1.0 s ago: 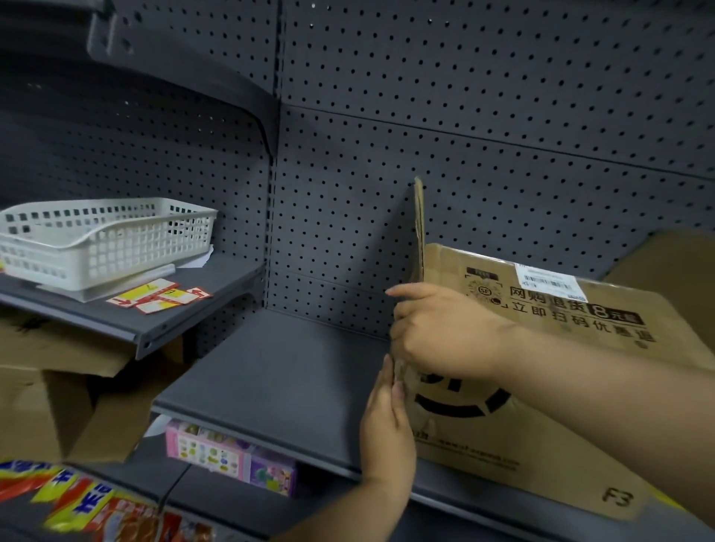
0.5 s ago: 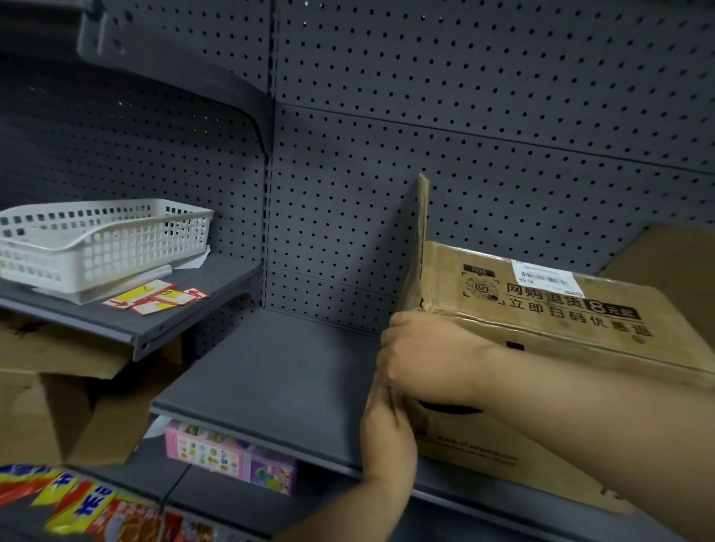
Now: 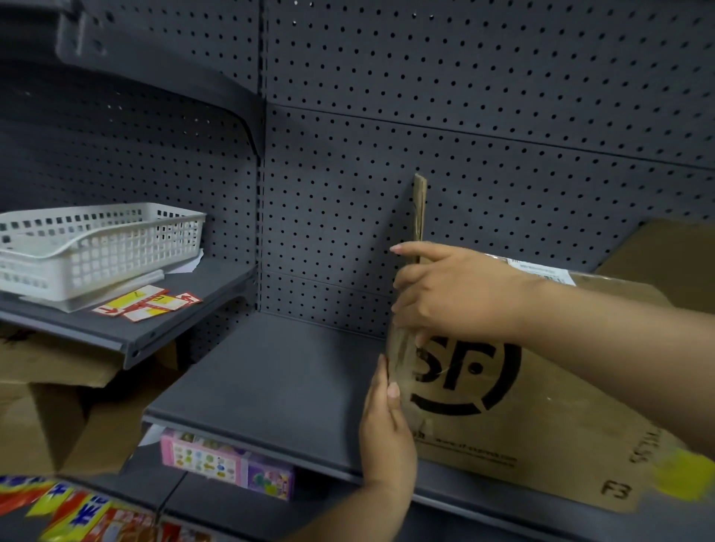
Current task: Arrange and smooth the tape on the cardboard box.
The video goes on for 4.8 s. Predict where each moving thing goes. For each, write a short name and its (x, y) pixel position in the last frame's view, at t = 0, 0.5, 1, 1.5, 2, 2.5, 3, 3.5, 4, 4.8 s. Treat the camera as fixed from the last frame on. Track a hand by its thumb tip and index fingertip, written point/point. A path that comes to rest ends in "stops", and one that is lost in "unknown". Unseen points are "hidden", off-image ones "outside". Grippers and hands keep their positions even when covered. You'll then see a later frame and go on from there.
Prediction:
clear packing tape strip: (401, 355) (400, 354) (403, 351) (404, 354) (402, 355) (402, 357) (402, 377) (402, 398) (411, 376) (486, 379)
left hand: (389, 382)/(380, 350) (390, 383)/(380, 351) (391, 383)/(379, 352) (391, 383)/(379, 352) (391, 382)/(378, 350) (392, 383)/(381, 350) (391, 385)/(386, 355) (391, 384)/(383, 352) (390, 384)/(382, 353) outside
right hand: (404, 332)/(401, 316) (398, 339)/(381, 317) (403, 329)/(406, 320) (408, 308)/(407, 323) (389, 327)/(395, 305) (422, 321)/(426, 338) (407, 356)/(410, 369) (394, 362)/(390, 371) (410, 330)/(396, 327) (707, 404)/(711, 397)

